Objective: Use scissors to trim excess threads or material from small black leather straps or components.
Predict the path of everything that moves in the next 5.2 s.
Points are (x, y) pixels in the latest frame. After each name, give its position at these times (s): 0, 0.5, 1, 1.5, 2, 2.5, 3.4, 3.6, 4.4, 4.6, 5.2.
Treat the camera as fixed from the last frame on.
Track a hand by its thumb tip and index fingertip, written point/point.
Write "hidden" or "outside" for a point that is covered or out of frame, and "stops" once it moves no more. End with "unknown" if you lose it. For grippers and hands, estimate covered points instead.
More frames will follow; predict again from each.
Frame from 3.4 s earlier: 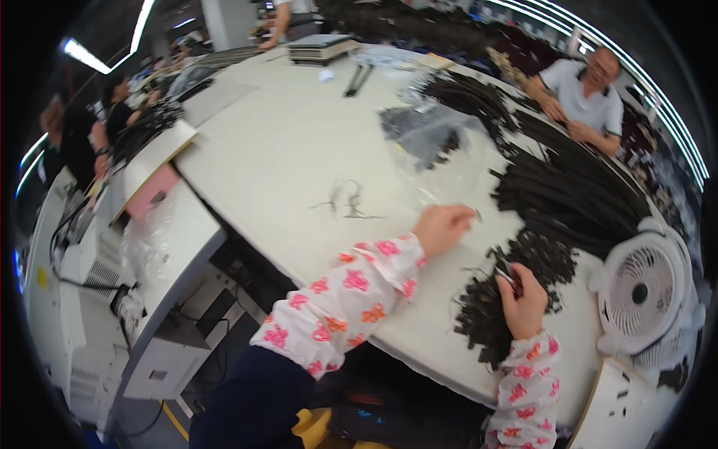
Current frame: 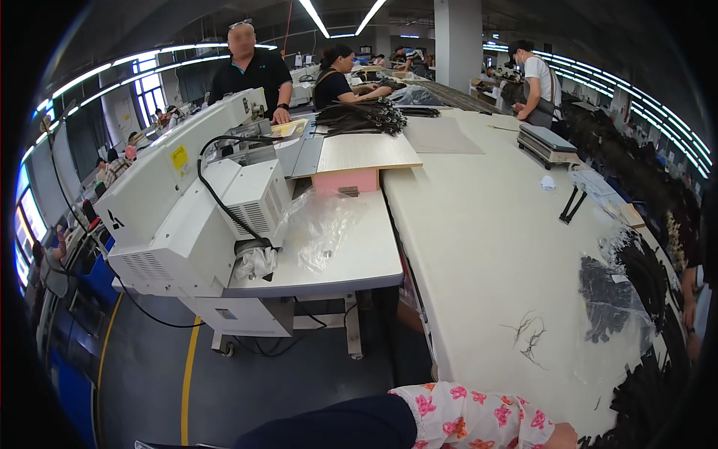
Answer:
left hand: outside outside outside outside outside/(563, 446) (572, 444)/(572, 441) outside outside outside outside outside

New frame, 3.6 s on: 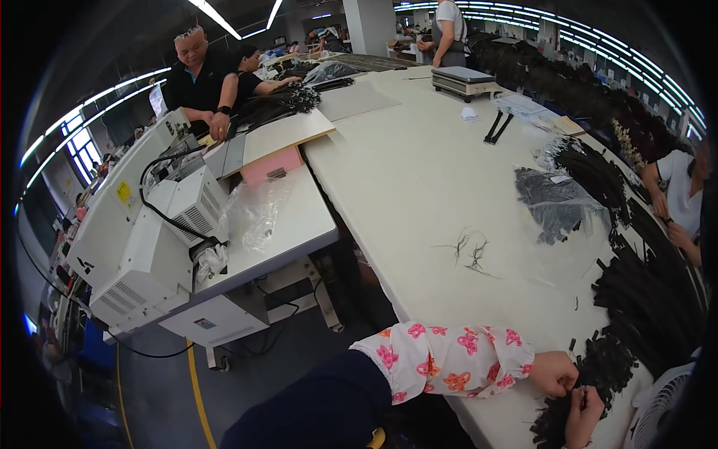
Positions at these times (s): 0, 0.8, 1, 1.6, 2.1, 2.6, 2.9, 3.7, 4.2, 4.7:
metal thread snips: (583, 396) (578, 402) (583, 401) (582, 401) (575, 397) (553, 399) (576, 394) (587, 395) (569, 387) (589, 389)
left hand: (560, 392)/(561, 389) (568, 381)/(564, 382) (566, 384)/(571, 381) (564, 389)/(566, 388) (558, 381)/(560, 381) (561, 382)/(560, 382) (561, 371)/(561, 370) (554, 372)/(562, 365) (566, 364)/(568, 361) (577, 358)/(575, 362)
right hand: (578, 389)/(579, 390) (572, 391)/(578, 382) (579, 390)/(581, 387) (576, 387)/(580, 380) (573, 389)/(576, 386) (553, 401)/(564, 385) (571, 394)/(578, 384) (580, 392)/(591, 382) (567, 392)/(576, 383) (573, 387)/(597, 372)

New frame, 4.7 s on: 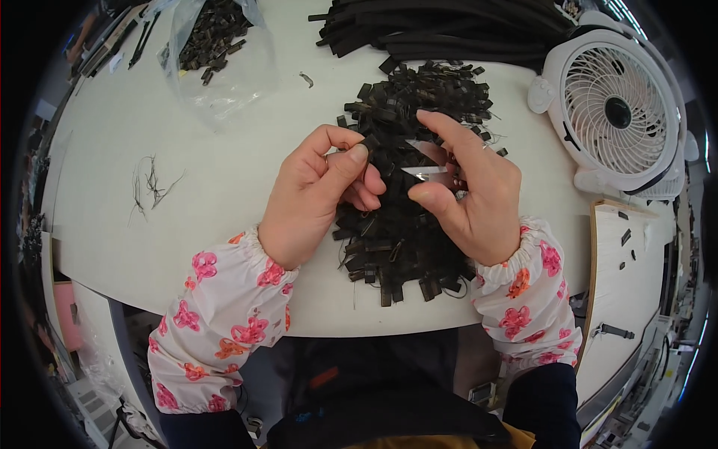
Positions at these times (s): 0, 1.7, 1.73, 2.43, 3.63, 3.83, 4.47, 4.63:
metal thread snips: (434, 164) (408, 143) (405, 146) (405, 136) (416, 144) (437, 159) (426, 188) (401, 202)
small black strap loop: hidden hidden hidden hidden hidden (395, 173) (371, 168) (359, 139)
left hand: (359, 145)/(368, 148) (360, 148)/(374, 153) (359, 148)/(372, 153) (351, 152)/(356, 149) (369, 192)/(373, 178) (375, 186)/(386, 163) (360, 186)/(361, 178) (354, 149)/(358, 143)
right hand: (401, 183)/(419, 131) (401, 167)/(415, 108) (403, 166)/(413, 111) (408, 157)/(411, 123) (407, 161)/(422, 134) (409, 163)/(417, 131) (421, 182)/(417, 170) (408, 190)/(405, 184)

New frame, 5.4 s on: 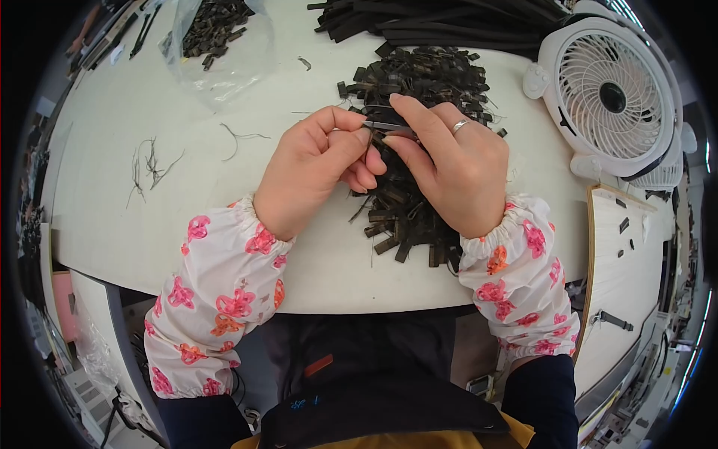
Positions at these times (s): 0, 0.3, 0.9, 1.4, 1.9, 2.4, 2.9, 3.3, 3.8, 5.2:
metal thread snips: (393, 128) (396, 122) (408, 147) (393, 131) (409, 109) (403, 111) (413, 149) (405, 179) (393, 165) (406, 160)
small black strap loop: (368, 125) (374, 134) (379, 140) (371, 132) hidden hidden hidden hidden hidden hidden
small black strap loop: hidden hidden hidden hidden hidden hidden (368, 141) (375, 174) (352, 106) (379, 139)
left hand: (363, 126)/(371, 131) (367, 135)/(372, 140) (371, 152)/(385, 154) (368, 137)/(377, 144) (238, 54)/(241, 41) (372, 165)/(377, 153) (353, 147)/(353, 143) (366, 189)/(368, 174) (345, 107)/(350, 107) (367, 134)/(380, 137)
right hand: (400, 140)/(402, 104) (404, 144)/(404, 111) (393, 155)/(400, 133) (393, 141)/(398, 111) (395, 123)/(408, 96) (393, 127)/(404, 104) (389, 150)/(392, 136) (398, 181)/(395, 163) (388, 163)/(379, 143) (409, 154)/(390, 130)

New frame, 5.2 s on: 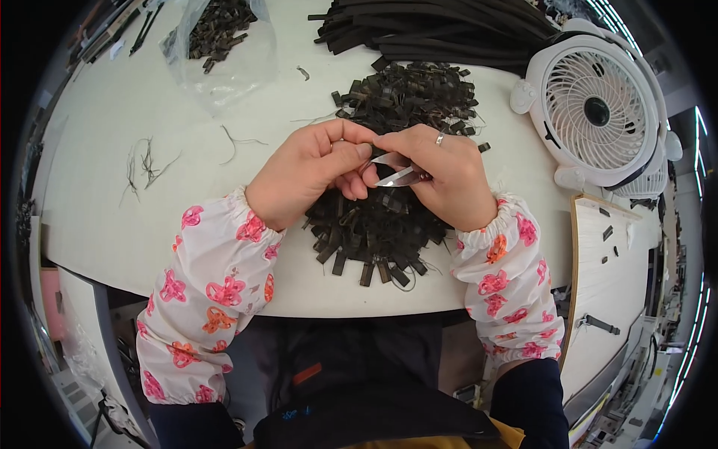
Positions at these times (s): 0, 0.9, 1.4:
metal thread snips: (399, 171) (386, 130) (411, 119)
small black strap loop: (374, 150) (370, 135) hidden
left hand: (364, 145)/(375, 148) (361, 135)/(371, 140) (234, 69)/(246, 64)
right hand: (402, 165)/(385, 142) (396, 138)/(398, 111) (403, 132)/(419, 109)

